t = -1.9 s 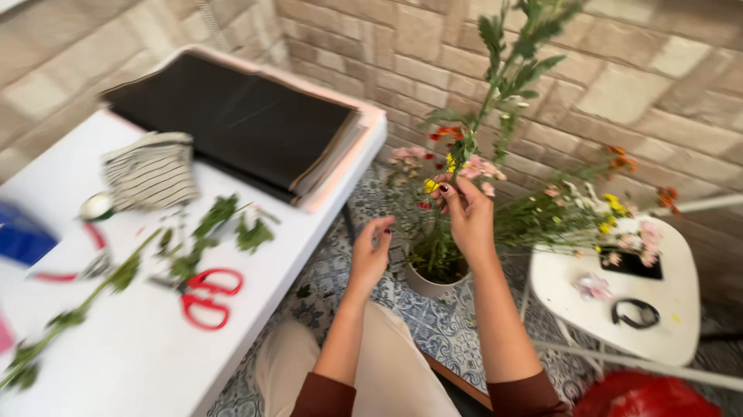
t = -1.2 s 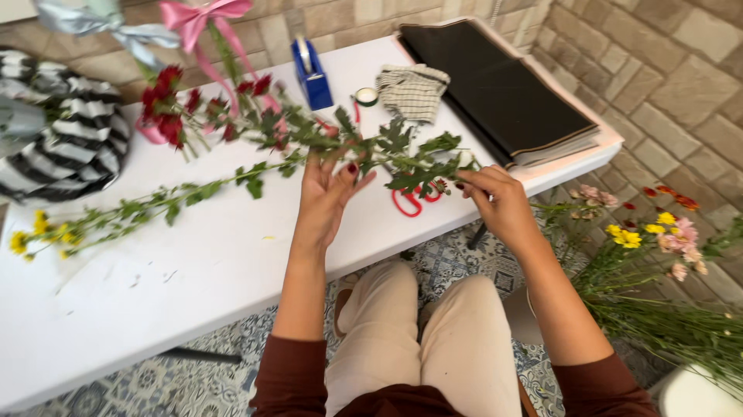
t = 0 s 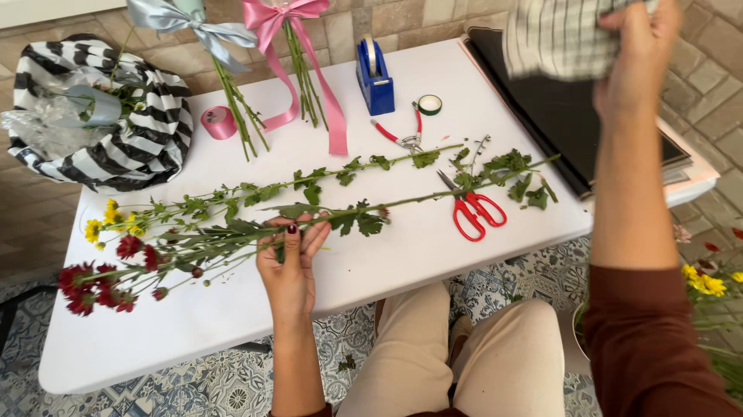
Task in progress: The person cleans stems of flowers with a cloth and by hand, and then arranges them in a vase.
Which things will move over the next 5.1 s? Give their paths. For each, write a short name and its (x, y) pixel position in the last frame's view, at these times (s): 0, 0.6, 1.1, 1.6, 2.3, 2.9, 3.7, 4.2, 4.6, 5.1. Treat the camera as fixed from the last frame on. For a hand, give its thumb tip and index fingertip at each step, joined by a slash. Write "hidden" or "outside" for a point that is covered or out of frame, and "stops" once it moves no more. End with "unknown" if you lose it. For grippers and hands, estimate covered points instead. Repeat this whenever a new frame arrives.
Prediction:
dark red chrysanthemum stem: (273, 229) (285, 217) (245, 220) (255, 221) (252, 218) (230, 220) (250, 171) (268, 179) (331, 163) (416, 141)
checked cloth: (563, 37) (480, 230) (661, 116) (517, 199) (517, 147) (520, 120) (475, 113) stops
left hand: (292, 229)/(290, 224) (314, 235)/(312, 228) (262, 238)/(259, 232) (266, 238)/(263, 233) (260, 235)/(258, 230) (219, 235)/(217, 229) (298, 172)/(270, 162) (230, 214)/(220, 197) unknown
right hand: (615, 19)/(626, 19) (476, 221)/(494, 222) (742, 120)/(734, 91) (499, 178)/(503, 190) (600, 126)/(535, 106) (569, 76)/(561, 87) (376, 153)/(364, 151) (387, 153)/(376, 150) (471, 172)/(464, 155) (714, 349)/(705, 334)

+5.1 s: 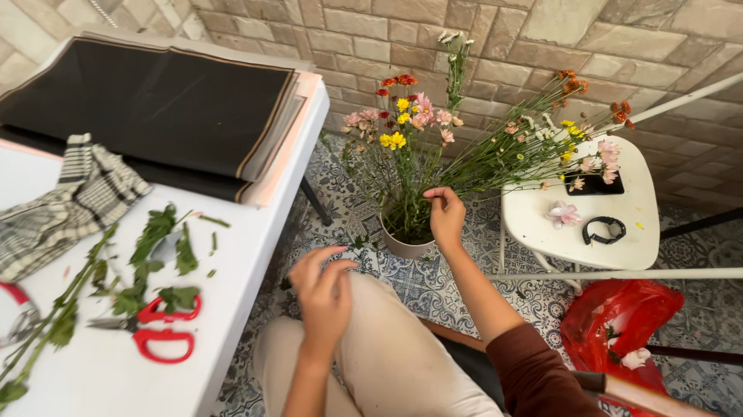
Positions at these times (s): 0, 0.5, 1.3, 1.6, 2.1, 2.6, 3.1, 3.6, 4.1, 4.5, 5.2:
bunch of pink chrysanthemum stems: (420, 139) (420, 139) (420, 139) (420, 139) (420, 139) (420, 139) (420, 139) (420, 139) (372, 144) (377, 147) (421, 146)
yellow chrysanthemum stem: (395, 146) (395, 146) (395, 146) (395, 146) (395, 146) (395, 146) (395, 146) (395, 146) (351, 167) (353, 167) (390, 158)
bunch of long mixed flower stems: (517, 156) (517, 156) (517, 156) (517, 156) (527, 154) (527, 146) (528, 156) (527, 157) (523, 150) (523, 139) (520, 122)
left hand: (339, 269)/(354, 268) (421, 264)/(433, 264) (416, 254)/(425, 255) (416, 255)/(426, 256) (416, 257)/(425, 258) (415, 257)/(425, 258) (414, 258)/(424, 259) (402, 256)/(406, 246) (382, 198)/(347, 190) (394, 193)/(362, 183) (408, 189)/(394, 177)
right hand: (438, 198)/(425, 195) (396, 189)/(411, 177) (431, 175)/(442, 171) (441, 181)/(437, 170) (497, 177)/(528, 181) (501, 173)/(513, 174) (504, 186)/(521, 206) (502, 187)/(514, 182) (508, 183)/(527, 176) (513, 170)/(527, 162) (496, 136)/(532, 117)

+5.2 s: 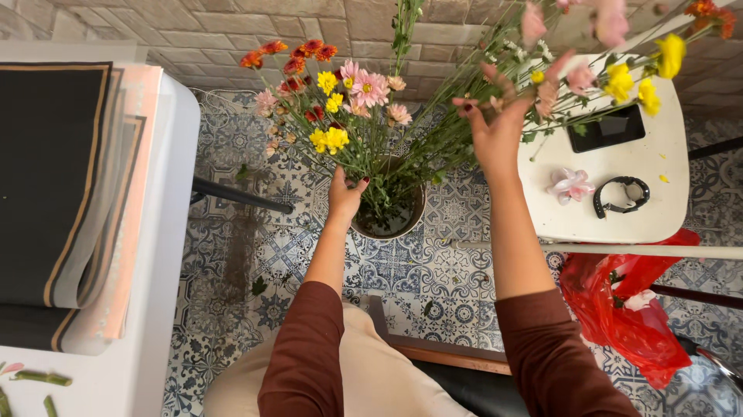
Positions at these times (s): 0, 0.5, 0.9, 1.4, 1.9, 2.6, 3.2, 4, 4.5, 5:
bunch of pink chrysanthemum stems: (369, 122) (364, 109) (362, 111) (349, 129) (328, 138) (325, 146) (395, 135) (480, 56) (469, 112) (453, 133)
yellow chrysanthemum stem: (332, 141) (340, 125) (340, 131) (322, 169) (336, 199) (357, 210) (384, 208) (431, 164) (475, 253) (475, 253)
bunch of long mixed flower stems: (511, 98) (502, 82) (517, 95) stops
left hand: (364, 179)/(345, 163) (364, 178)/(347, 167) (374, 183)/(352, 167) (365, 192)/(361, 186) (364, 196)/(358, 186) (368, 186)/(349, 171) (370, 189)/(358, 184) (363, 210)/(349, 197) (348, 198)/(351, 204) (342, 203)/(342, 197)
right hand: (473, 100)/(524, 68) (466, 106)/(516, 84) (385, 148)/(389, 126) (388, 149)/(404, 134) (372, 197)/(366, 168) (363, 181)/(357, 173) (371, 173)/(369, 167) (426, 119)/(425, 110) (425, 153)/(428, 153) (427, 168)/(423, 167)

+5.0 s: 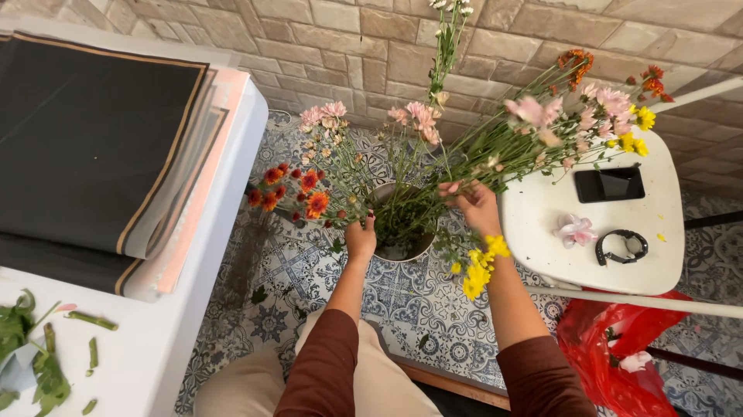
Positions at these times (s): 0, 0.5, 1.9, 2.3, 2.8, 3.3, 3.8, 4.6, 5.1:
bunch of pink chrysanthemum stems: (493, 156) (509, 126) (506, 170) (444, 159) (354, 163) (338, 169) (350, 175) (347, 183) (356, 192)
left hand: (367, 218)/(367, 214) (371, 221)/(370, 214) (394, 252)/(387, 224) (415, 239)/(404, 213) (366, 217)/(373, 208) (364, 217)/(374, 215) (370, 222)/(379, 221) (369, 226)/(378, 226) (371, 229)/(381, 230)
right hand: (452, 195)/(450, 193) (464, 180)/(466, 174) (453, 211)/(445, 209) (410, 231)/(412, 198) (412, 179)/(426, 168) (408, 177)/(412, 175) (412, 186)/(413, 184) (405, 198)/(404, 187) (405, 202)/(403, 193)

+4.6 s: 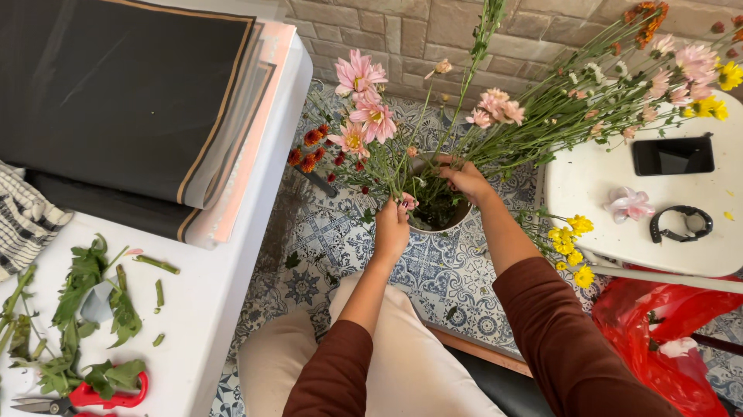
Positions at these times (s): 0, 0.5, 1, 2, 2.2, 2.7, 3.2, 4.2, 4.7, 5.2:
bunch of pink chrysanthemum stems: (381, 156) (390, 166) (411, 149) (394, 141) (418, 140) (457, 140) (442, 142) (440, 146) (481, 134) (440, 143)
left hand: (403, 200)/(412, 201) (405, 204)/(414, 205) (413, 196)/(423, 195) (427, 174)/(423, 152) (438, 175)/(440, 158) (435, 170)/(447, 156) (433, 176)/(447, 163) (432, 180)/(443, 168) (453, 180)/(461, 172) (435, 179)/(448, 176)
right hand: (439, 173)/(438, 162) (439, 177)/(437, 168) (437, 184)/(436, 174) (433, 178)/(448, 171) (436, 180)/(442, 171) (470, 173)/(469, 170) (474, 185)/(498, 187) (469, 184)/(480, 169) (467, 190)/(473, 168) (476, 183)/(492, 153)

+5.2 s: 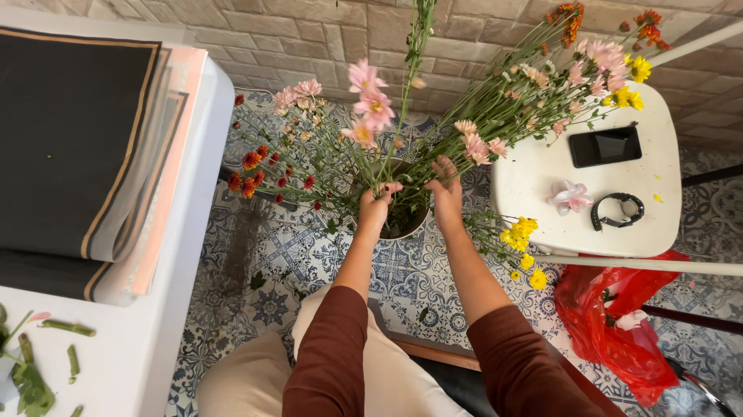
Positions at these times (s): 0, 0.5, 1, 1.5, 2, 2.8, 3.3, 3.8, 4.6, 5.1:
bunch of pink chrysanthemum stems: (389, 151) (407, 153) (436, 129) (413, 149) (445, 144) (418, 109) (447, 91) (80, 299) outside outside
left hand: (387, 187)/(400, 183) (397, 191)/(407, 183) (393, 188)/(399, 169) (383, 190)/(384, 177) (402, 192)/(411, 172) (419, 237)/(402, 181) (352, 288)/(343, 253) (269, 354)/(211, 293) outside outside
right hand: (427, 188)/(440, 157) (427, 196)/(423, 184) (442, 166)/(431, 156) (455, 172)/(440, 175) (473, 164)/(470, 149) (402, 228)/(391, 240) (407, 223)/(391, 237) (249, 360)/(230, 347) outside outside

